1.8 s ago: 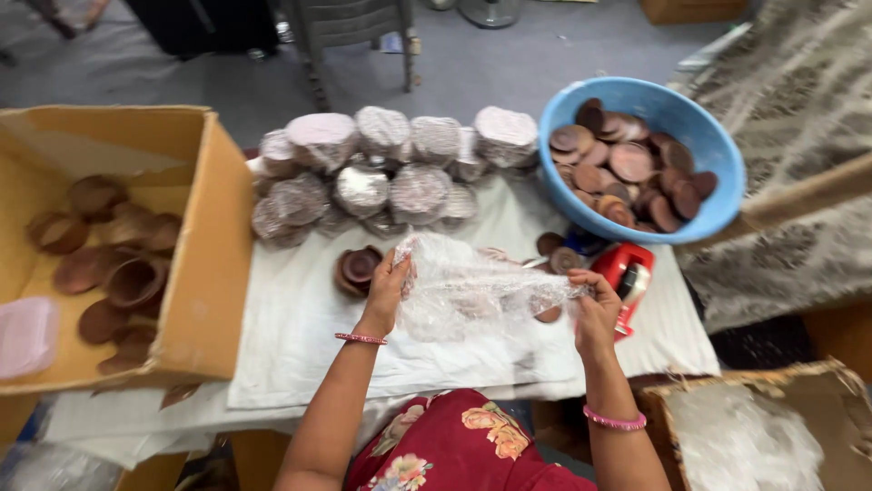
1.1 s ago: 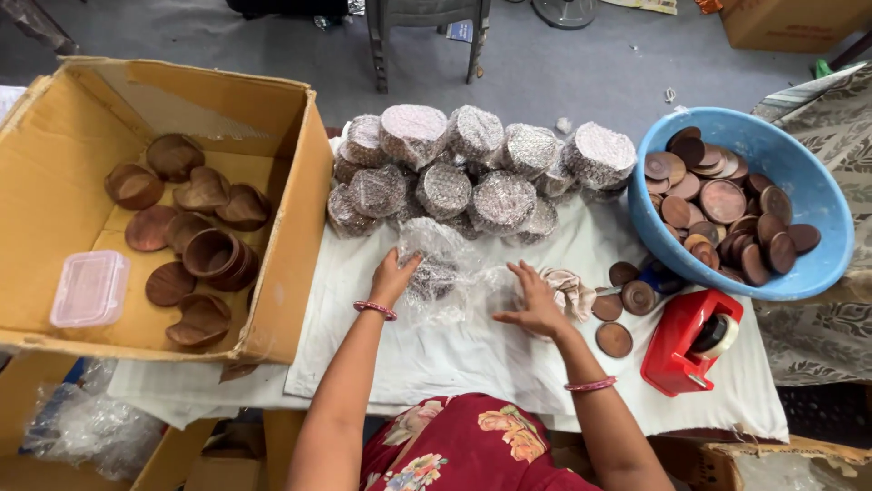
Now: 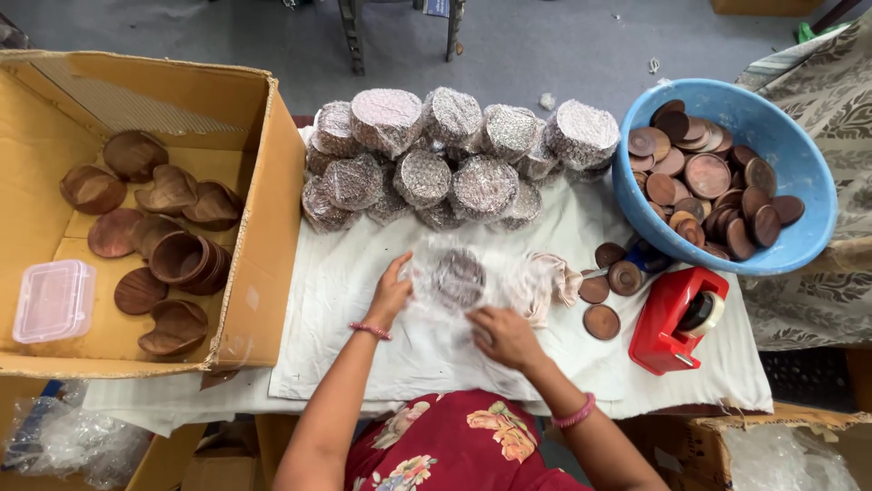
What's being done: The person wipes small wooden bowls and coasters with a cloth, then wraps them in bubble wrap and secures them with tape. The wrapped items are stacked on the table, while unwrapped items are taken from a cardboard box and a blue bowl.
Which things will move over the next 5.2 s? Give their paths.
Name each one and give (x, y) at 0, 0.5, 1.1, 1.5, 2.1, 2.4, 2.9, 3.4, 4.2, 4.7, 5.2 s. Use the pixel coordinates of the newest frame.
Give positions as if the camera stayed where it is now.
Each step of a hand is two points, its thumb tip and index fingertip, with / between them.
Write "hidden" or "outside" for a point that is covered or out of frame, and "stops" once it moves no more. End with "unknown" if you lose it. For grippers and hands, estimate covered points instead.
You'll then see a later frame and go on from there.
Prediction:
clear bubble wrap sheet: (461, 280) (450, 281) (454, 280) (458, 276) (463, 279) (460, 278) (460, 282) (454, 283) (464, 295) (455, 305) (441, 293)
round dark wooden bowl set: (458, 278) (458, 278) (458, 278) (458, 278) (458, 278) (458, 272) (461, 276) (454, 276) (468, 297) (454, 293) (457, 288)
left hand: (408, 286)/(410, 255) (428, 261)/(427, 245) (418, 264)/(430, 242) (425, 259)/(436, 236) (469, 303)/(463, 243) (458, 329)/(461, 242) (455, 320)/(447, 244) (452, 318)/(437, 243) (462, 298)/(442, 268) (411, 276)/(396, 256) (480, 315)/(470, 289)
right hand: (475, 336)/(468, 315) (460, 256)/(462, 242) (484, 252)/(494, 234) (492, 257)/(508, 250) (476, 273)/(485, 261) (456, 308)/(465, 242) (464, 315)/(472, 251) (459, 336)/(481, 262) (472, 282)/(494, 262) (502, 266)/(506, 262) (471, 261)/(476, 252)

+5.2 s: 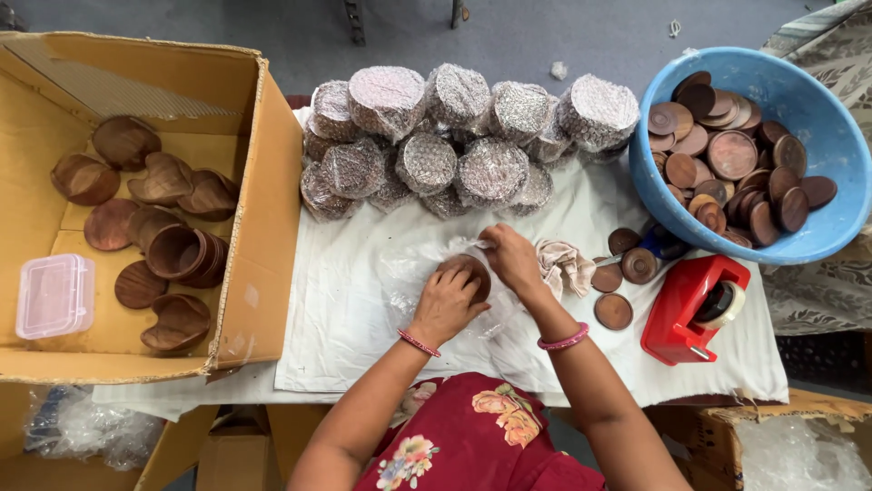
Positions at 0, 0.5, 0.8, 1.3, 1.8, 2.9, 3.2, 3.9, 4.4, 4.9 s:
clear bubble wrap sheet: (447, 284) (446, 282) (456, 278) (460, 279) (451, 282) (466, 290) (464, 291) (460, 285) stops
left hand: (487, 308)/(477, 280) (465, 298)/(475, 280) (479, 265)/(478, 235) (469, 233)/(464, 228) (464, 310)/(452, 280) (446, 311)/(450, 295) (443, 305)/(459, 292) (449, 316)/(451, 309) (462, 297)/(460, 271) (474, 289)/(464, 277)
right hand: (478, 250)/(484, 241) (488, 253)/(483, 237) (489, 261)/(495, 232) (503, 255)/(509, 243) (495, 254)/(504, 231) (466, 322)/(466, 303) (474, 321)/(474, 314) (466, 308)/(469, 298) (468, 269)/(475, 261) (515, 310)/(520, 276)

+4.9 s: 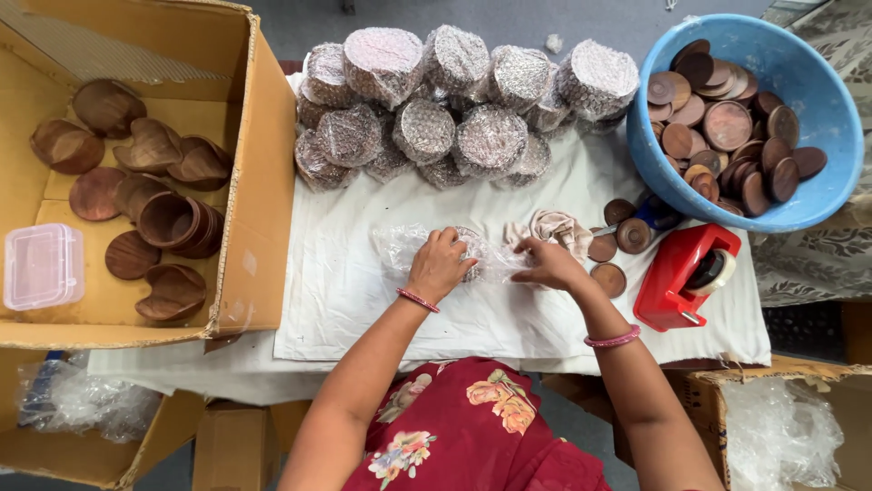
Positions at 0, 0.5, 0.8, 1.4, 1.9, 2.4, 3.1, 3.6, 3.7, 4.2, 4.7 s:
clear bubble wrap sheet: (461, 254) (448, 251) (442, 250) (453, 252) (437, 252) (464, 252) (462, 245) (466, 250) (465, 251) (468, 254) (469, 257)
beige wiping cloth: (555, 233) (555, 233) (555, 233) (582, 217) (574, 214) stops
left hand: (474, 262)/(464, 251) (472, 262)/(465, 246) (476, 265)/(457, 240) (444, 258)/(450, 221) (443, 287)/(424, 298) (460, 243)/(444, 228) (461, 247)/(454, 229) (464, 247)/(450, 233) (454, 238)/(449, 226) (448, 228)/(449, 213) (473, 269)/(435, 221)
right hand: (515, 284)/(519, 250) (486, 237)/(483, 229) (461, 235)/(466, 223) (517, 235)/(530, 211) (455, 259)/(456, 215) (466, 264)/(486, 239) (449, 209)/(461, 185) (466, 238)/(472, 226) (466, 239)/(469, 224) (469, 241)/(475, 223) (475, 248)/(473, 238)

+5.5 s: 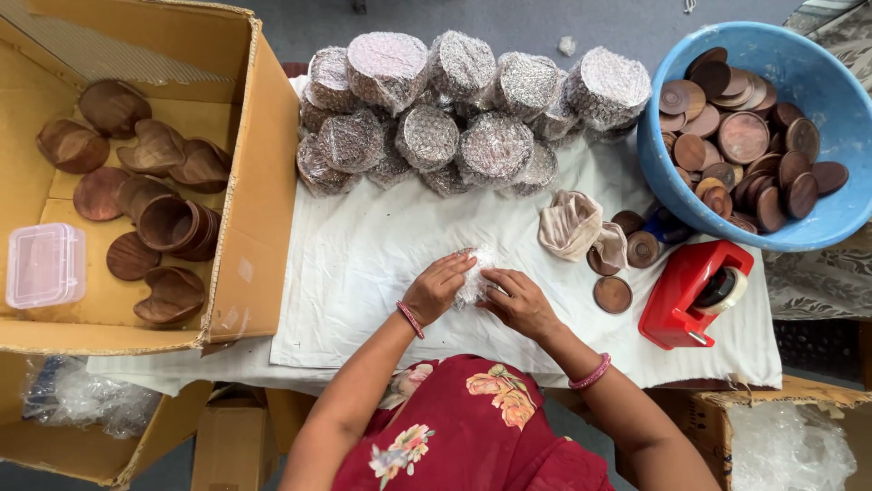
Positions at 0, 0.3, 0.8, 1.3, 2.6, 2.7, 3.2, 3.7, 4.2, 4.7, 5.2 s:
clear bubble wrap sheet: (474, 277) (473, 270) (471, 274) (468, 270) (464, 256) stops
round dark wooden bowl set: (473, 281) (472, 274) (469, 277) (468, 272) (463, 259) stops
left hand: (457, 277)/(459, 278) (461, 302)/(466, 292) (472, 307)/(473, 298) (465, 299)/(482, 294) (465, 290)/(480, 282) (464, 290)/(479, 283) (465, 287)/(479, 280) (461, 291)/(477, 282) (466, 290)/(477, 281) (477, 290)/(474, 283) (473, 284)/(474, 277)
right hand: (481, 306)/(486, 292) (483, 306)/(482, 294) (490, 307)/(486, 299) (595, 306)/(620, 296) (726, 318)/(717, 324) (719, 328)/(710, 334) (673, 329)/(670, 334) (488, 299)/(485, 307) (479, 286)/(477, 298) (480, 291)/(499, 281) (490, 308)/(503, 287)

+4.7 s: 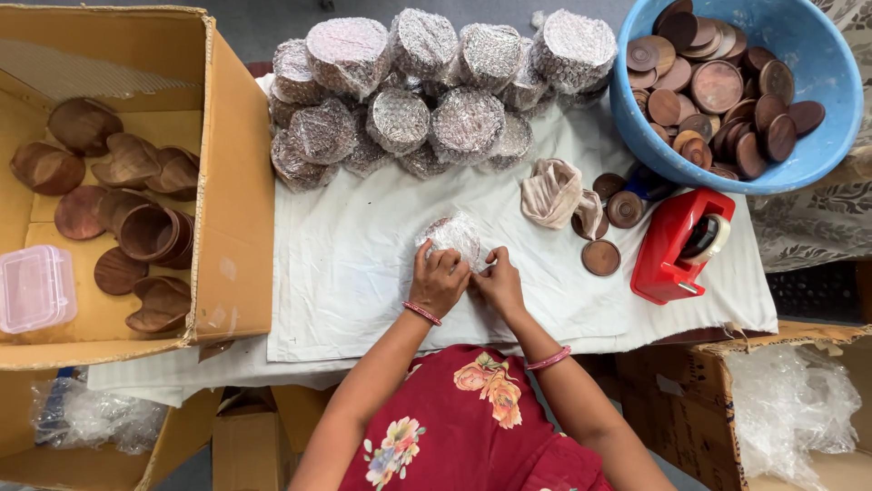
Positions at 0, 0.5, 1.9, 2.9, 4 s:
clear bubble wrap sheet: (450, 244) (450, 244) (419, 244) (410, 242) (437, 84)
round dark wooden bowl set: (450, 245) (450, 245) (419, 246) (410, 243) (437, 85)
left hand: (468, 272)/(465, 266) (465, 268)/(465, 260) (402, 226)/(386, 228) (392, 228)/(385, 227) (408, 86)/(407, 77)
right hand: (474, 273)/(491, 262) (484, 289)/(495, 267) (474, 298)/(484, 268) (473, 298)/(480, 278) (460, 98)/(472, 72)

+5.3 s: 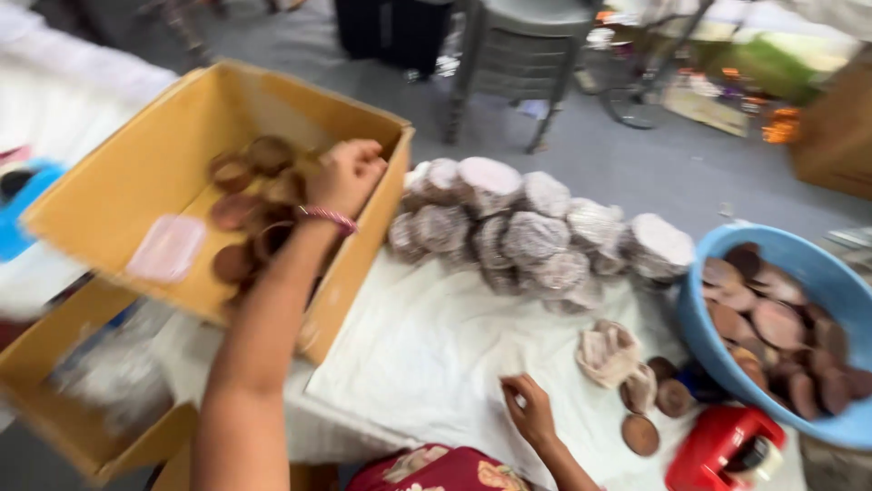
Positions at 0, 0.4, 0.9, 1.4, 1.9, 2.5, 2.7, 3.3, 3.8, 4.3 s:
beige wiping cloth: (613, 357) (613, 357) (613, 357) (613, 357) (613, 357) (591, 360) (545, 341) (532, 348) (534, 340) (543, 358)
small brown wooden bowl: (250, 302) (250, 302) (250, 302) (267, 281) (446, 283) (512, 366) (511, 363) (507, 357) (509, 360) (537, 368)
left hand: (378, 161)/(374, 148) (256, 238)/(272, 223) (295, 267)/(284, 260) (293, 282)/(277, 290) (410, 273)/(418, 268) (482, 337)/(482, 336) (483, 332)/(490, 330) (468, 321)/(495, 329) (473, 325)/(495, 334) (532, 387)/(529, 348)
right hand: (505, 389)/(503, 381) (505, 400)/(505, 391) (493, 395)/(494, 388) (495, 397)/(497, 392) (593, 411)/(605, 399) (587, 371)/(596, 365) (549, 363)/(551, 342) (511, 382)/(525, 355) (520, 346)/(528, 347) (544, 352)/(548, 340)

